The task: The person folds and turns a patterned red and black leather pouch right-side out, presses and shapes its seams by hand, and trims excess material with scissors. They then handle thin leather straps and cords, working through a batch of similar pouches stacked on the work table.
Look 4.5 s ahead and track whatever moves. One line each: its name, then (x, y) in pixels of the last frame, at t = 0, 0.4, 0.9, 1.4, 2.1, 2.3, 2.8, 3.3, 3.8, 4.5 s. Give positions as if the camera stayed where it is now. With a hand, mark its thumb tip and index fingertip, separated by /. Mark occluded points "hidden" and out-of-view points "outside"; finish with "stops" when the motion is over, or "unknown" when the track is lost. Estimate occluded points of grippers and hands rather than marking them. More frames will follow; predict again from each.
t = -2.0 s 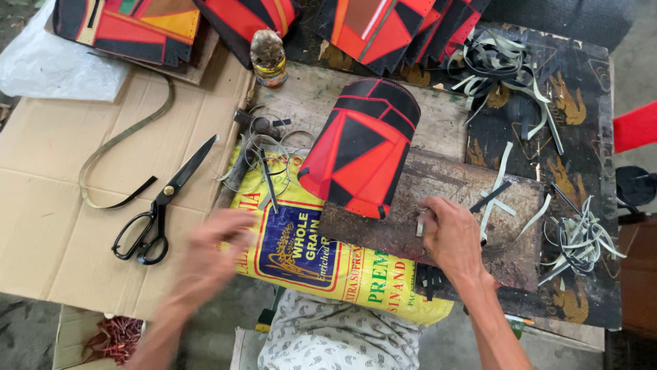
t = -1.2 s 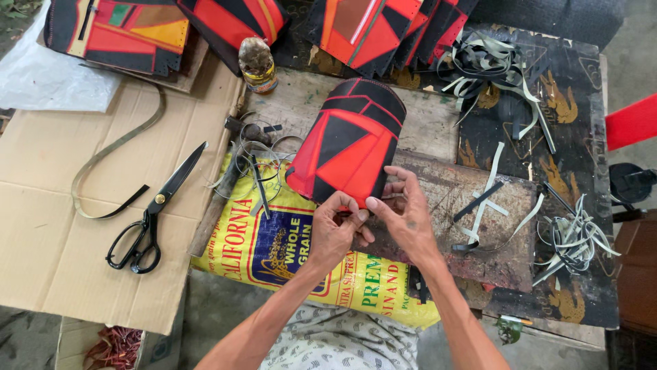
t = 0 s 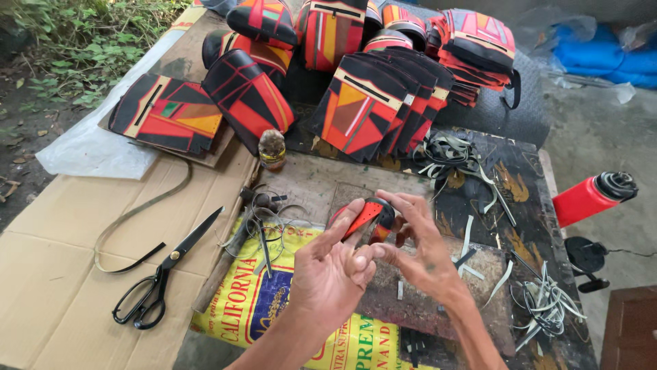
red and black patterned leather pouch: (363, 220) (356, 246) (352, 263) (349, 265) (353, 269) (354, 272) stops
left hand: (339, 222)/(359, 203) (345, 259)/(360, 234) (358, 228)/(356, 203) (355, 230)/(355, 203) (356, 230)/(362, 206) (364, 251)/(359, 206) (363, 250)/(367, 211) (361, 250)/(368, 214) (359, 238)/(367, 213) (360, 238)/(369, 208)
right hand: (372, 248)/(381, 195) (373, 239)/(380, 193) (439, 273)/(457, 216) unknown

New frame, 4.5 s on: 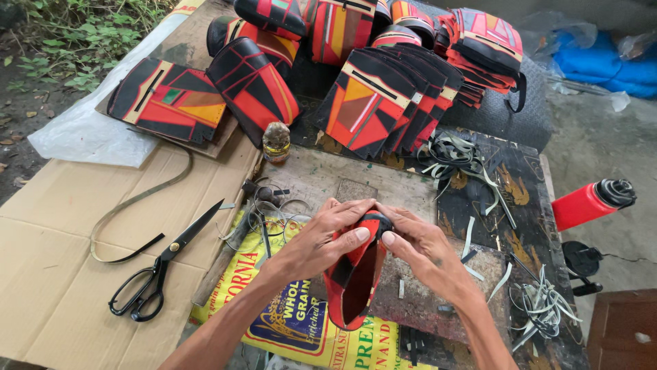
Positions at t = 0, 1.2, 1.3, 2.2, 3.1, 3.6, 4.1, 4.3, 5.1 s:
red and black patterned leather pouch: (355, 271) (359, 259) (359, 259) (363, 251) (366, 230) (366, 228) (364, 222) (367, 219) (363, 228)
left hand: (365, 232)/(374, 203) (368, 228)/(377, 197) (369, 230)/(379, 202) (371, 218)/(378, 187) (354, 281)/(361, 198) (353, 278)/(361, 197) (356, 275)/(362, 197) (364, 269)/(365, 197) (358, 274)/(361, 205)
right hand: (385, 236)/(373, 211) (388, 227)/(378, 201) (387, 227)/(379, 200) (385, 218)/(388, 186) (374, 285)/(394, 193) (371, 284)/(392, 191) (369, 278)/(391, 190) (381, 271)/(392, 189) (372, 277)/(384, 201)

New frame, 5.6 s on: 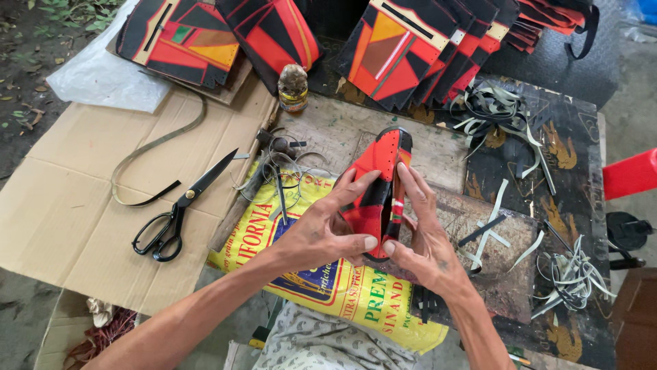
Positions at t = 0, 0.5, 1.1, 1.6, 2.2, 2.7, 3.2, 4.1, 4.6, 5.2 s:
left hand: (370, 241)/(376, 172) (369, 238)/(374, 175) (367, 231)/(373, 179) (369, 233)/(375, 180) (367, 226)/(373, 181) (369, 231)/(372, 181) (372, 223)/(365, 176) (377, 216)/(358, 156) (373, 218)/(358, 159) (371, 219)/(356, 160)
right hand: (385, 246)/(403, 168) (380, 242)/(401, 170) (386, 241)/(400, 175) (381, 239)/(402, 175) (388, 232)/(398, 177) (383, 237)/(400, 179) (390, 215)/(395, 177) (397, 205)/(401, 177) (386, 222)/(398, 178) (385, 225)/(396, 179)

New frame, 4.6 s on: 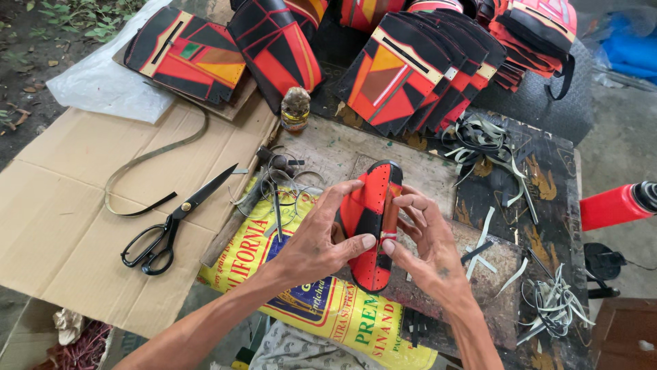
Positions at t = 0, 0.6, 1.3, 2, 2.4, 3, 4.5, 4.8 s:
left hand: (372, 240)/(359, 183) (370, 241)/(357, 184) (372, 242)/(360, 184) (370, 227)/(362, 183) (372, 230)/(363, 184) (375, 215)/(362, 190) (377, 237)/(361, 196) (378, 239)/(362, 194)
right hand: (384, 244)/(397, 203) (382, 247)/(395, 203) (379, 249)/(397, 204) (385, 236)/(408, 179) (384, 240)/(409, 181) (391, 232)/(408, 180) (387, 235)/(403, 185) (385, 239)/(403, 187)

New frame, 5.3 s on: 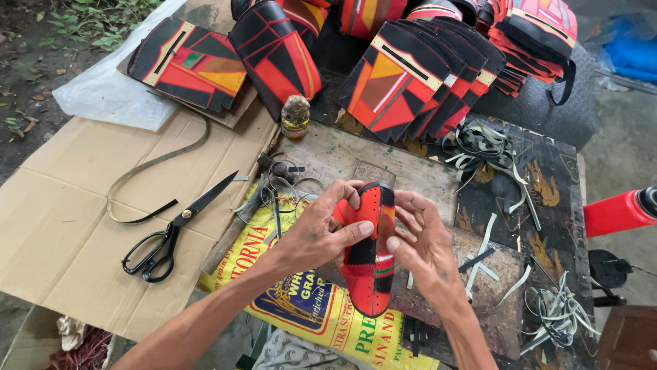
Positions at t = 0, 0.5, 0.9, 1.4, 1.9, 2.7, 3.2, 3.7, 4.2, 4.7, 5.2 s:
red and black patterned leather pouch: (368, 248) (368, 250) (369, 252) (369, 244) (368, 237) (367, 226) (392, 231) stops
tangled bundle of black and grey leather straps: (483, 149) (483, 149) (483, 149) (483, 149) (483, 149) (483, 149) (483, 149) (483, 149) (483, 146) (478, 149) (456, 153)
thin grey and black leather strap: hidden hidden hidden hidden hidden hidden hidden hidden hidden (488, 112) (519, 16)
left hand: (371, 226)/(359, 205) (370, 228)/(352, 210) (372, 229)/(361, 199) (375, 229)/(353, 202) (369, 223)/(351, 191) (374, 199)/(381, 166) (405, 198)/(410, 170) (384, 173)/(395, 129) (445, 134)/(438, 144) (483, 98)/(480, 110) outside
right hand: (387, 242)/(397, 197) (381, 233)/(396, 198) (378, 232)/(396, 198) (377, 248)/(395, 194) (370, 249)/(395, 188) (385, 231)/(406, 176) (393, 238)/(423, 183) (464, 197)/(466, 185) (453, 161)/(462, 156) (472, 169)/(475, 166) (486, 165)/(495, 160)

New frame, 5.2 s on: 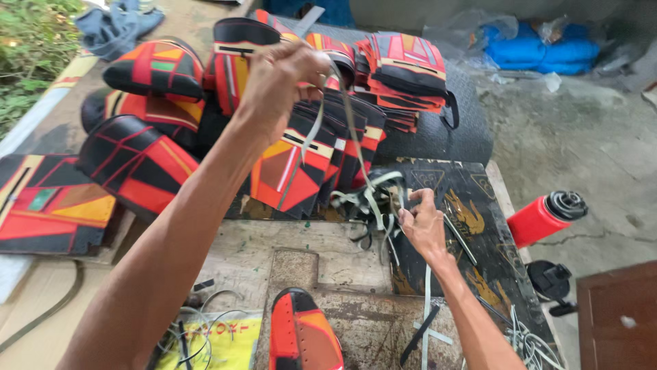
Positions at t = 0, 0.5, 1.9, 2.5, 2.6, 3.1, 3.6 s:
tangled bundle of black and grey leather straps: (374, 203) (368, 208) (369, 223) (376, 214) (376, 215) (374, 214) (371, 213)
thin grey and black leather strap: (347, 108) (365, 125) (395, 206) (428, 349) (429, 356) stops
left hand: (322, 59)/(321, 73) (334, 71)/(342, 82) (393, 155)/(395, 144) (343, 205)/(337, 204) (348, 209)/(338, 209) (347, 198)/(336, 199) (348, 181)/(343, 183)
right hand: (404, 207)/(412, 200) (360, 141)/(357, 145) (396, 217)/(397, 216) (431, 303)/(427, 294) (406, 288)/(402, 278) (388, 247)/(384, 237) (386, 242)/(384, 230)

